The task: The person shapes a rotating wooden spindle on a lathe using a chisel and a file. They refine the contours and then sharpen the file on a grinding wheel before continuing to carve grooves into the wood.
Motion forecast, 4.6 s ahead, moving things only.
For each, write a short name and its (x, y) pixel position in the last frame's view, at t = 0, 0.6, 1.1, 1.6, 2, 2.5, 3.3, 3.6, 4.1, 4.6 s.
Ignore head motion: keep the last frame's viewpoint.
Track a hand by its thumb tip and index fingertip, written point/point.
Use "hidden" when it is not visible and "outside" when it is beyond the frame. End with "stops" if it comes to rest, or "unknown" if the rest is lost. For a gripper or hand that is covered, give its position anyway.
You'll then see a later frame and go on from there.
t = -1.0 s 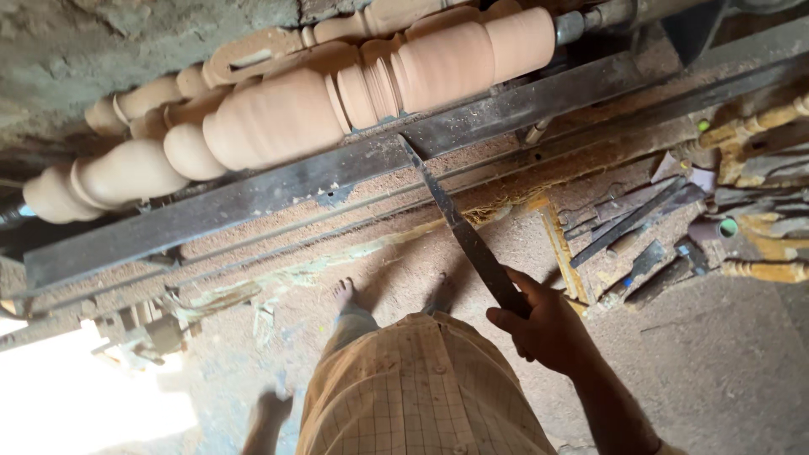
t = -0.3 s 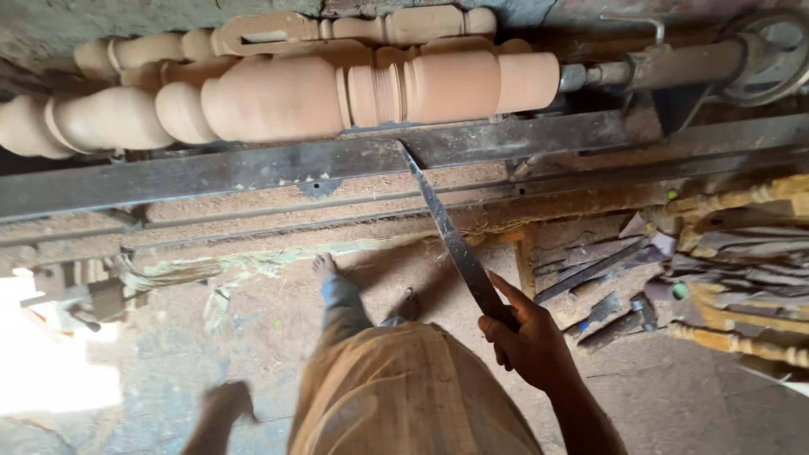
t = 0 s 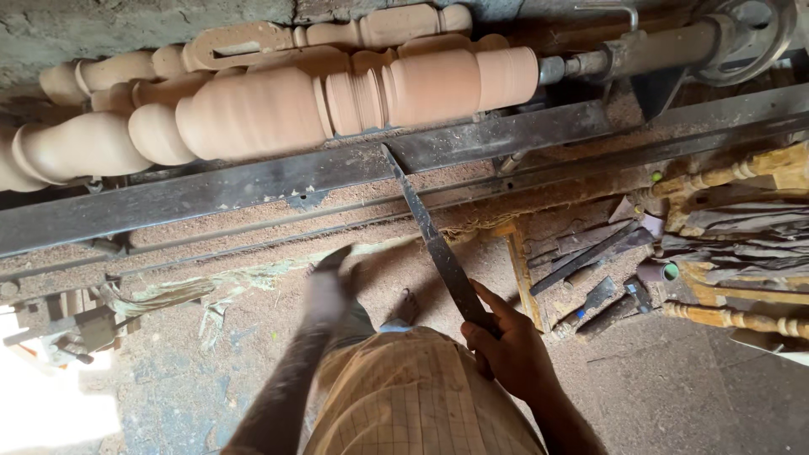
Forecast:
long dark metal chisel: (440, 249) (435, 245) (435, 239) (433, 237) (435, 235) (432, 239) (424, 235) (424, 237) stops
left hand: (361, 264)/(350, 241) (407, 200)/(416, 175) (417, 197)/(422, 162) (414, 195)/(419, 165) (411, 190)/(418, 163) (404, 191)/(420, 168) (397, 184)/(418, 161) (402, 177)/(417, 159) (399, 188)/(416, 163) (409, 190)/(420, 158)
right hand: (466, 330)/(471, 285) (452, 331)/(464, 281) (445, 322)/(463, 277) (442, 316)/(460, 273) (446, 316)/(462, 272) (438, 320)/(461, 277) (424, 313)/(449, 273) (422, 309)/(449, 272) (414, 318)/(445, 274) (419, 317)/(442, 273)

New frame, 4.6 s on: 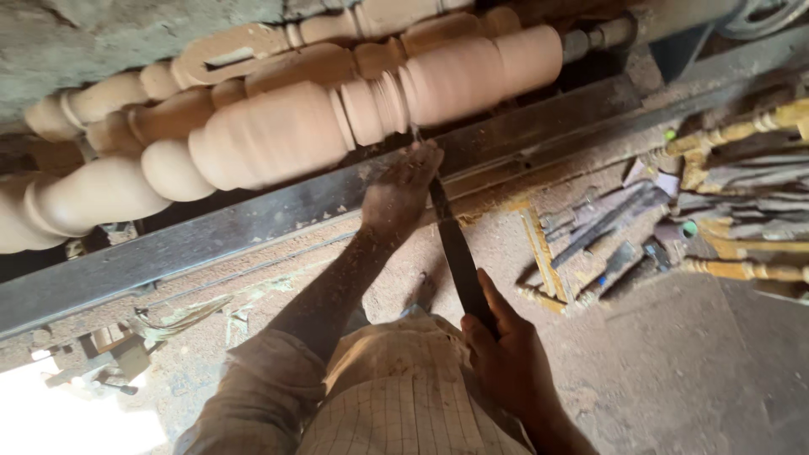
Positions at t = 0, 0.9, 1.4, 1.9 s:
long dark metal chisel: (454, 240) (466, 226) (439, 248) (439, 250)
right hand: (465, 320)/(480, 271) (501, 304)/(508, 252) (434, 338)/(467, 288) (434, 332)/(466, 278)

